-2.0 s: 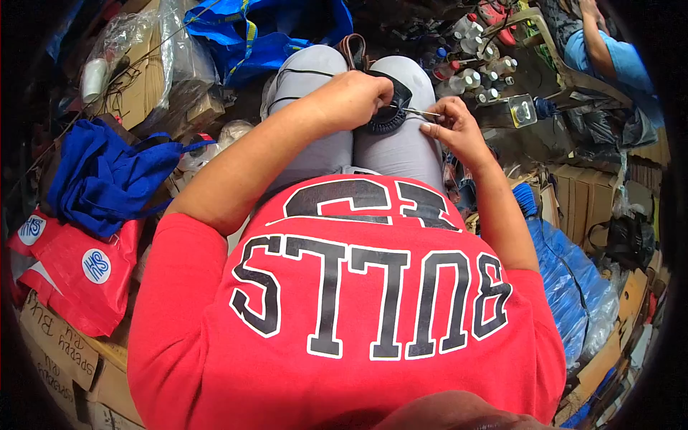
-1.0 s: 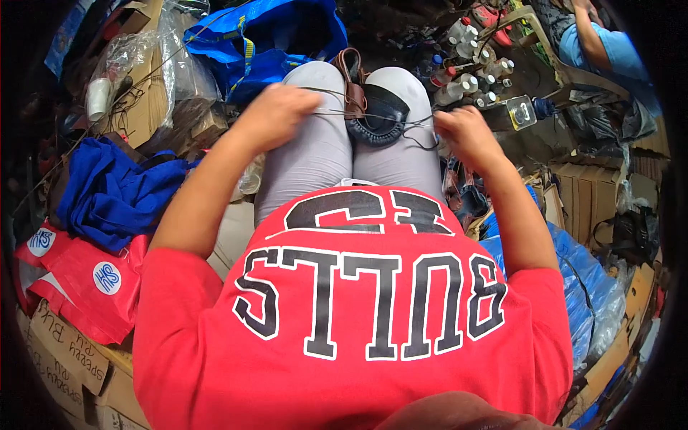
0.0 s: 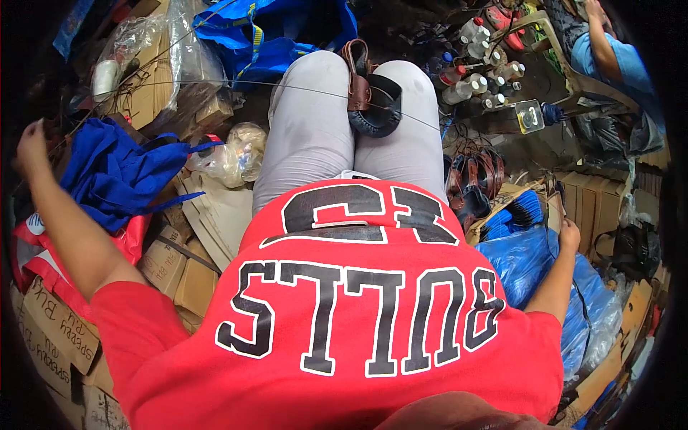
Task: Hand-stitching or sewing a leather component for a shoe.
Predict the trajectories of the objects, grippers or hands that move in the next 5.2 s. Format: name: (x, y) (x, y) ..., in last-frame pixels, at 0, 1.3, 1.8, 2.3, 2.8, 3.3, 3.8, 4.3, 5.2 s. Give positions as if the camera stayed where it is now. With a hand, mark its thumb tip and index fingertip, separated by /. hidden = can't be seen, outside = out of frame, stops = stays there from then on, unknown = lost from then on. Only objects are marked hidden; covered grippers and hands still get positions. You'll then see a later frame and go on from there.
black and brown leather shoe upper: (372, 102) (377, 114) (378, 115) (372, 121) (381, 109) (369, 106) (369, 106) (378, 119) (373, 112)
metal sewing needle: hidden (404, 109) (401, 118) (408, 116) (414, 115) hidden hidden hidden (411, 122)
long dark thread: (301, 88) (299, 70) (299, 70) (300, 70) (301, 71) (324, 62) (305, 88) (301, 77) (296, 65)
left hand: (42, 112)/(33, 118) (387, 111)/(388, 104) (384, 115)/(392, 110) (374, 117)/(388, 109) (374, 119)/(372, 105) (299, 32)/(314, 43) (225, 74)/(230, 60) (399, 106)/(398, 91) (389, 103)/(398, 101)
right hand: (561, 218)/(563, 216) (419, 110)/(414, 105) (410, 125)/(404, 117) (408, 117)/(395, 116) (427, 120)/(425, 121) (507, 160)/(500, 155) (512, 168)/(502, 163) (404, 120)/(409, 121) (425, 124)/(416, 114)

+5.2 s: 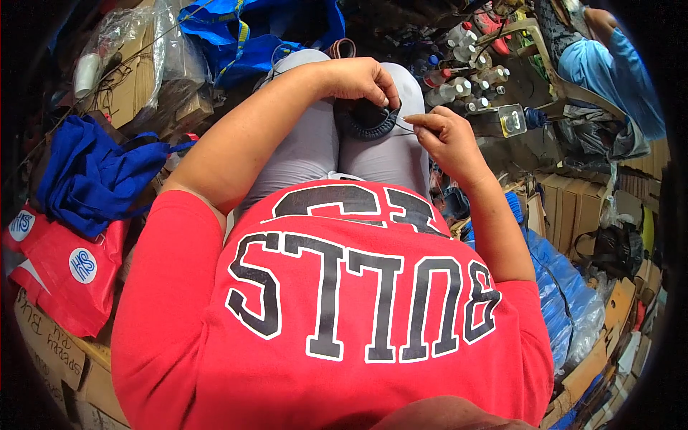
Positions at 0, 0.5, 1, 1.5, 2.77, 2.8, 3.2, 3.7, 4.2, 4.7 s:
metal sewing needle: (404, 127) (397, 115) (392, 114) (387, 115) (389, 115) (388, 115) (392, 113) (382, 116) stops
left hand: (384, 107)/(393, 106) (387, 108)/(394, 108) (378, 112)/(392, 108) (374, 106)/(389, 98) (363, 111)/(375, 108) (364, 110)/(375, 107) (383, 114)/(374, 110) (364, 115)/(363, 111) (368, 107)/(362, 104) (369, 115)/(376, 104)
right hand: (418, 130)/(409, 120) (414, 122)/(404, 113) (404, 124)/(396, 115) (400, 124)/(397, 114) (418, 128)/(396, 116) (418, 128)/(395, 116) (409, 127)/(395, 115) (408, 126)/(395, 115) (408, 127)/(396, 113) (401, 124)/(392, 110)

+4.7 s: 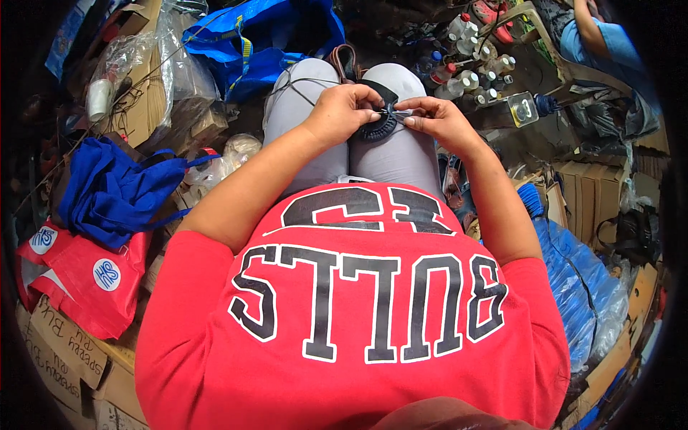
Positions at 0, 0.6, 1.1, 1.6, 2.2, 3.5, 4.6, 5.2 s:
long dark thread: (301, 82) (301, 85) (419, 103) (307, 85) (372, 151) (302, 75) stops
left hand: (375, 117)/(380, 105) (372, 114)/(370, 107) (381, 113)/(383, 112) (363, 118)/(369, 115) (378, 125)/(386, 137) (389, 113)/(386, 107) (380, 119)/(394, 115) (382, 116)/(392, 103)
right hand: (406, 123)/(397, 110) (414, 118)/(418, 116) (446, 87)/(450, 81) (413, 118)/(412, 119) (445, 56)/(421, 65) (415, 115)/(409, 108) (416, 130)/(405, 122) (402, 124)/(392, 113)

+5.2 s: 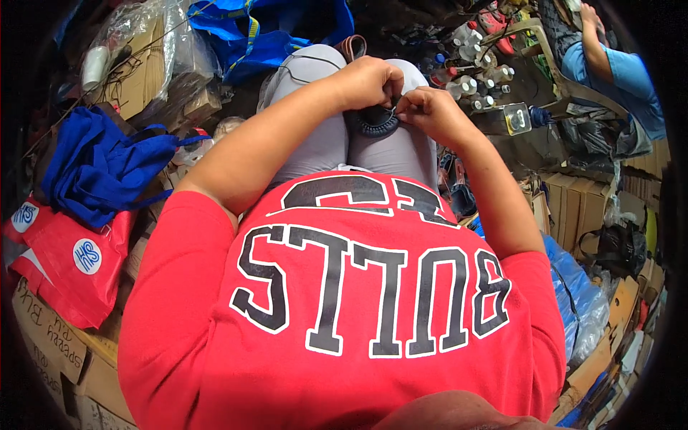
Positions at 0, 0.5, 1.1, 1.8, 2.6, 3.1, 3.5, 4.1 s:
black and brown leather shoe upper: (376, 113) (372, 101) (372, 101) (368, 96) (387, 84) (374, 86) (381, 83) (384, 90)
metal sewing needle: (393, 112) hidden hidden hidden hidden hidden hidden (454, 120)
long dark thread: (306, 62) (324, 75) (320, 60) (301, 73) (301, 73) (301, 73) (301, 73) (415, 133)
left hand: (385, 109)/(397, 98) (294, 58)/(279, 72) (245, 28)/(252, 42) (343, 119)/(354, 90) (357, 83)/(353, 57) (352, 85)/(349, 66) (375, 136)/(378, 119) (379, 121)/(371, 106)
right hand: (405, 119)/(395, 108) (543, 147)/(533, 142) (517, 166)/(512, 163) (383, 111)/(401, 111) (413, 107)/(425, 121) (397, 101)/(409, 112) (407, 104)/(420, 117) (460, 141)/(468, 154)

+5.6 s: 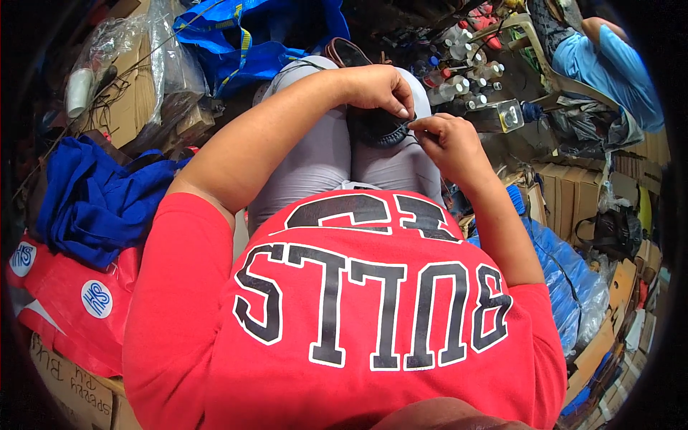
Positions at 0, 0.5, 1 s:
long dark thread: (301, 64) (430, 143) (384, 104)
left hand: (402, 118)/(410, 117) (401, 124)/(415, 120) (363, 79)/(385, 75)

